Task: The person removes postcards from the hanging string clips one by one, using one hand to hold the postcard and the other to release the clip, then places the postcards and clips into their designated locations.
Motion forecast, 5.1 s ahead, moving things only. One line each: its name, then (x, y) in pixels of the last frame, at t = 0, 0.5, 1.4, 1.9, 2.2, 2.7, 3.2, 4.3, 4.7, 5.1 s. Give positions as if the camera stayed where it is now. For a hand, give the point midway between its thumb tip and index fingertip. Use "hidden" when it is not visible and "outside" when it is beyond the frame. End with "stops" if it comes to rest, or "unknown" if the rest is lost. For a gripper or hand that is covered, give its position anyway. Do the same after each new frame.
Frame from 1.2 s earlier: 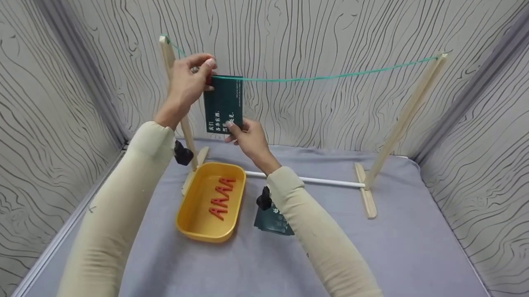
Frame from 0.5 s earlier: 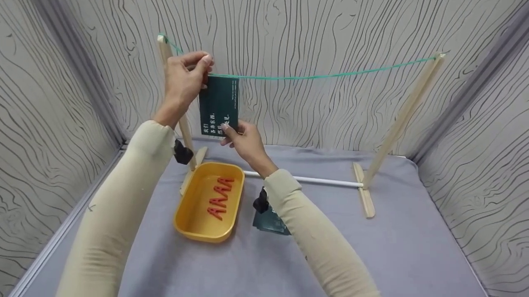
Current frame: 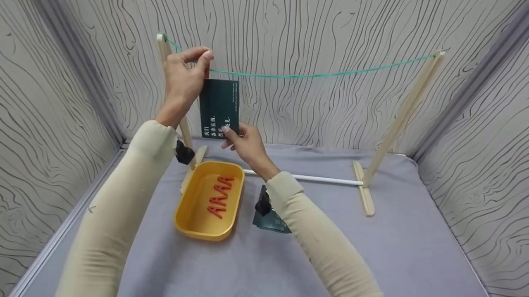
dark green postcard: (220, 109) (224, 116) (252, 142) (258, 155) (263, 161) (274, 166) (281, 177) (276, 195) (273, 203) (274, 202)
red clothespin: (207, 70) (201, 65) (210, 57) (217, 59) (215, 66) (210, 77) (214, 95) (223, 154) (223, 178) hidden
left hand: (219, 61) (208, 57) (219, 51) (229, 57) (228, 66) (221, 78) (226, 99) (239, 163) (239, 192) (234, 208)
right hand: (230, 138) (234, 145) (258, 169) (264, 179) (269, 185) (279, 190) (286, 200) (283, 214) (280, 219) (281, 220)

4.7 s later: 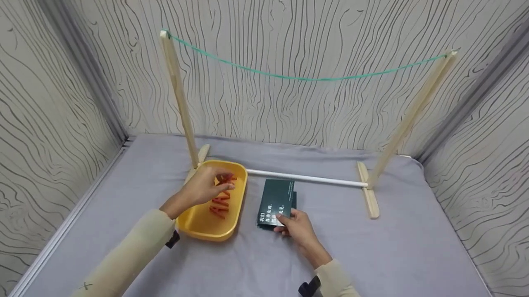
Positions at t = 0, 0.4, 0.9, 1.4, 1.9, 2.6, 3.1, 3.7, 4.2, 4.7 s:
red clothespin: (226, 177) hidden hidden hidden hidden hidden hidden (212, 228) stops
left hand: (241, 192) (236, 208) (232, 228) (231, 232) (230, 235) (230, 235) (229, 233) (230, 212) (225, 194) (220, 174)
right hand: (283, 220) (284, 220) (283, 221) (285, 221) (286, 223) (291, 232) (291, 233) (299, 225) (312, 212) (323, 195)

